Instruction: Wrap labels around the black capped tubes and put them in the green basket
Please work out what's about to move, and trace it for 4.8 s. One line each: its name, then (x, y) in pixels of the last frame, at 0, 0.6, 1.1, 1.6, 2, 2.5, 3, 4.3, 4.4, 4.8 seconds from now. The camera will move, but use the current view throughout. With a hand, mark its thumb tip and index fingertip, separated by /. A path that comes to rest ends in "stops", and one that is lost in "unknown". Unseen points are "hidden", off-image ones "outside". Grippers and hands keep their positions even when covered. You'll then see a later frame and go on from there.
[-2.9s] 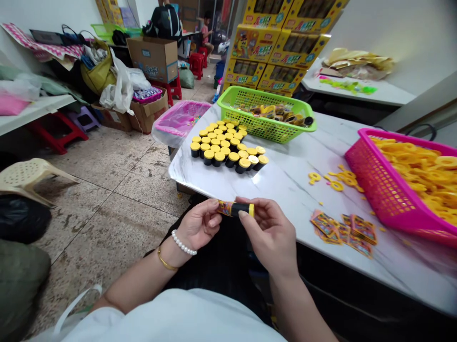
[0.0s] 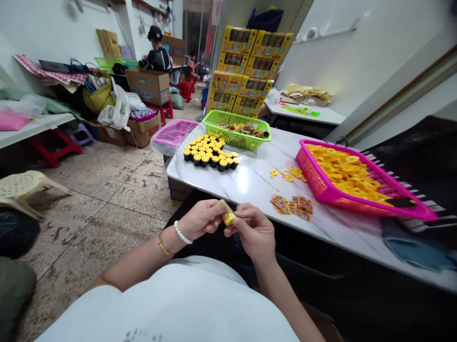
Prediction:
black tube with yellow cap: (227, 215) (230, 220) (227, 218) (241, 166) hidden hidden hidden hidden hidden hidden
yellow printed label sleeve: (226, 213) (229, 218) (227, 215) (241, 166) hidden hidden hidden hidden hidden hidden
yellow printed label sleeve: hidden hidden hidden hidden hidden (283, 199) (233, 175) (235, 176) (234, 176) (229, 173)
left hand: (229, 204)/(225, 215) (229, 207)/(228, 222) (229, 203)/(224, 223) (218, 202)/(224, 211) (195, 194)/(199, 202) (232, 174)/(230, 187) (234, 171)/(228, 179) (228, 167)/(225, 173) (226, 167)/(223, 174) (228, 171)/(227, 175)
right hand: (234, 218)/(236, 215) (236, 226)/(236, 222) (229, 222)/(229, 210) (233, 164)/(236, 165) (277, 174)/(276, 173) (286, 196)/(284, 195) (234, 171)/(233, 180) (236, 173)/(237, 187) (237, 173)/(237, 187) (230, 174)/(233, 188)

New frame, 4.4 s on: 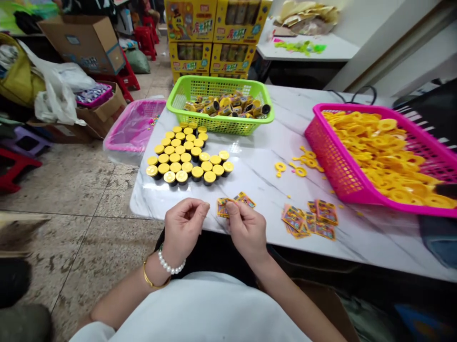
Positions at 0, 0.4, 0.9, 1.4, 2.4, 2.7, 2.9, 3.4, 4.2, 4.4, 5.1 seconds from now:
black tube with yellow cap: (227, 169) (227, 169) (227, 169) (228, 173) (225, 194) (224, 197) (228, 200) (209, 212) (210, 204) (212, 207) (212, 215)
yellow printed label sleeve: (224, 207) (216, 207) (201, 205) (204, 205) (206, 195) (206, 198) (209, 197) (202, 209) (206, 203) (207, 205) (211, 215)
left hand: (208, 203)/(207, 211) (212, 210)/(212, 213) (202, 201)/(197, 208) (208, 202)/(206, 208) (204, 193)/(201, 195) (204, 194)/(206, 196) (194, 192)/(199, 192) (216, 212)/(212, 203) (216, 206)/(214, 206) (216, 199)/(212, 211) (208, 202)/(211, 215)
right hand: (227, 203)/(230, 224) (217, 210)/(225, 230) (228, 177)/(236, 178) (226, 177)/(226, 169) (220, 197)/(230, 187) (215, 203)/(229, 192) (219, 205)/(233, 193) (216, 217)/(215, 207) (214, 216)/(220, 206) (215, 217)/(215, 201) (216, 220)/(213, 207)

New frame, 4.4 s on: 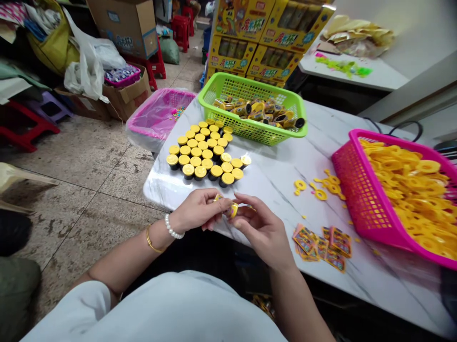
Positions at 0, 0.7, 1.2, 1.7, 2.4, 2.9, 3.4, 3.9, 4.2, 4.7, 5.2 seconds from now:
black tube with yellow cap: (237, 176) (237, 176) (237, 176) (237, 176) (237, 176) (237, 176) (237, 176) (237, 176) (244, 177) (253, 199) (234, 206)
yellow printed label sleeve: (224, 204) (227, 216) hidden hidden hidden hidden hidden hidden hidden hidden hidden
yellow printed label sleeve: (257, 210) (257, 210) (257, 210) (255, 210) (239, 214) (233, 215) (229, 212) (211, 208) (215, 211) (214, 201) (218, 205)
left hand: (238, 201)/(228, 212) (230, 202)/(226, 215) (228, 202)/(225, 200) (238, 206)/(235, 208) (232, 208)/(227, 210) (229, 214)/(230, 208) (222, 212)/(224, 213) (213, 203)/(206, 210) (216, 209)/(214, 207) (215, 197)/(208, 201) (219, 200)/(213, 204)
right hand: (231, 219)/(232, 202) (231, 222)/(232, 207) (294, 102)/(319, 75) (258, 207)/(255, 209) (244, 211)/(240, 224) (239, 215)/(232, 224) (236, 214)/(232, 224) (235, 196)/(232, 198) (236, 181)/(240, 179) (250, 200)/(246, 189) (231, 207)/(238, 201)

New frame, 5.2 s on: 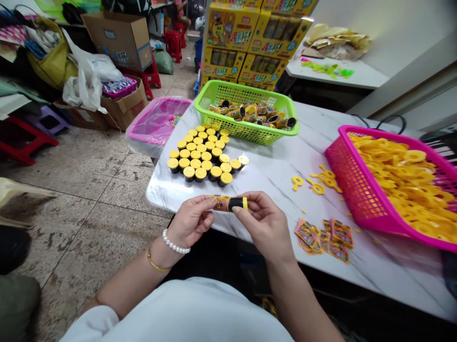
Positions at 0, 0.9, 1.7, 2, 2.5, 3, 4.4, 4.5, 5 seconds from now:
black tube with yellow cap: (236, 204) (226, 214) (239, 229) (241, 229) (232, 221) (231, 221) (220, 220) (225, 222) hidden
yellow printed label sleeve: (221, 203) (222, 212) (246, 221) (251, 221) (239, 216) (227, 218) (211, 216) (216, 220) hidden
left hand: (222, 199)/(216, 204) (229, 209)/(225, 207) (239, 223)/(230, 220) (246, 217)/(232, 225) (240, 214)/(224, 227) (238, 219)/(230, 221) (223, 203)/(221, 230) (222, 201)/(225, 224) (221, 206)/(222, 207)
right hand: (234, 205)/(240, 199) (234, 221)/(234, 211) (251, 242)/(244, 232) (256, 242)/(242, 232) (238, 237)/(238, 224) (235, 232)/(240, 218) (230, 226)/(227, 219) (227, 228)/(223, 217) (262, 157)/(261, 151)

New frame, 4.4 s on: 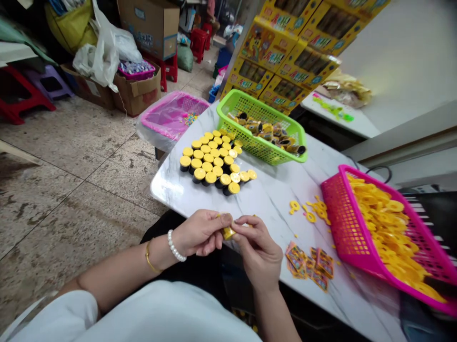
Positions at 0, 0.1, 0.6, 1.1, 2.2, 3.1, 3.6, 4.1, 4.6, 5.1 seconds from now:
black tube with yellow cap: (251, 176) (251, 176) (251, 176) (251, 176) (251, 176) (251, 176) (251, 176) (251, 176) (251, 176) (243, 223)
yellow printed label sleeve: (256, 225) (256, 225) (256, 225) (253, 224) (231, 222) (225, 218) (233, 221) (229, 222) (213, 221) (220, 215)
left hand: (235, 214)/(223, 239) (235, 211)/(228, 234) (231, 216)/(225, 216) (244, 227)/(233, 227) (228, 223)/(220, 225) (221, 211)/(219, 213) (219, 218)/(221, 225) (225, 225)/(226, 222) (216, 216)/(210, 221) (219, 211)/(211, 216)
right hand: (233, 237)/(233, 230) (230, 239)/(229, 227) (275, 177)/(274, 171) (255, 220)/(255, 219) (227, 225)/(245, 214) (256, 216)/(269, 203) (231, 224)/(225, 237) (229, 227)/(222, 244) (241, 213)/(246, 203) (258, 223)/(249, 214)

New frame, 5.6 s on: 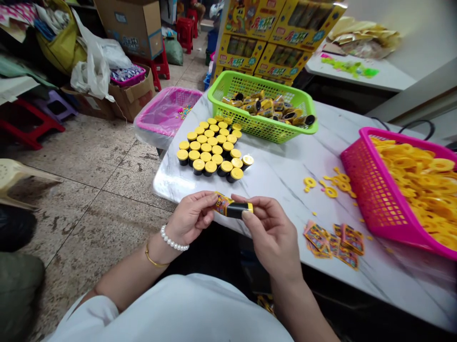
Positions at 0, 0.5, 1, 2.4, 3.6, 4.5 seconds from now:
yellow printed label sleeve: (224, 204) (230, 205) (234, 208) (234, 208) (230, 206) hidden
left hand: (222, 195)/(218, 200) (230, 208)/(227, 193) (239, 202)/(236, 195) (241, 201)/(231, 207) (240, 193)/(230, 209) (239, 193)/(232, 187)
right hand: (242, 208)/(246, 204) (239, 218)/(247, 204) (244, 220)/(247, 206) (242, 220)/(243, 204) (238, 214)/(239, 211) (316, 108)/(329, 102)

